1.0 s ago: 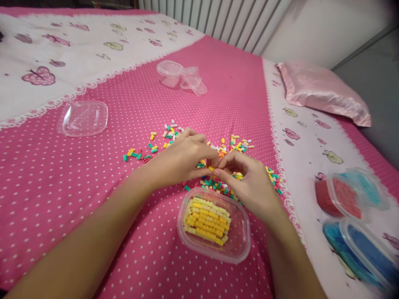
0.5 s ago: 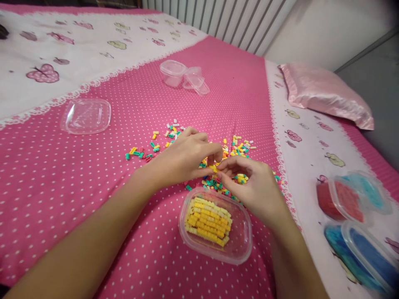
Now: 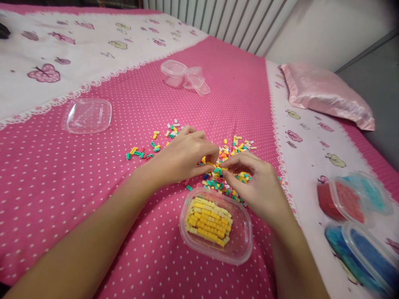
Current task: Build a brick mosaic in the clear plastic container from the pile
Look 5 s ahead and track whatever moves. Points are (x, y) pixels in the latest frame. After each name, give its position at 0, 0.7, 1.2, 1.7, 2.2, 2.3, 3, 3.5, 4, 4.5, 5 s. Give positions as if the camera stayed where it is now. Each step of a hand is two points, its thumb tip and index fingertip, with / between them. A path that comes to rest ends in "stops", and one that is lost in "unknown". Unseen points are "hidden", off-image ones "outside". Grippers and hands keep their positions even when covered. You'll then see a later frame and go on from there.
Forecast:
small yellow brick: (223, 169) (224, 174) (222, 208) hidden hidden hidden hidden hidden hidden hidden hidden
right hand: (225, 171)/(221, 168) (226, 175)/(222, 175) (227, 206)/(219, 208) (219, 209)/(208, 209) (221, 209)/(209, 210) (221, 209)/(210, 210) (224, 208)/(212, 204) (224, 209)/(212, 208) (226, 209)/(215, 212) (221, 204)/(216, 206) (220, 202)/(214, 204)

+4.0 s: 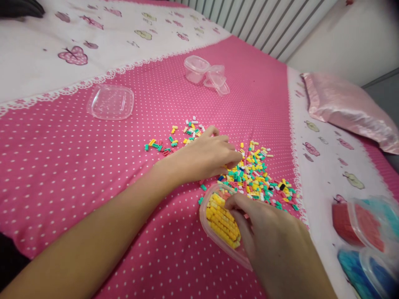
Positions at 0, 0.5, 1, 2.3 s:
left hand: (227, 167)/(226, 169) (229, 164)/(227, 169) (230, 165)/(226, 171) (245, 202)/(249, 184)
right hand: (242, 213)/(230, 214) (235, 207)/(230, 208) (234, 205)/(227, 206) (257, 196)/(245, 193)

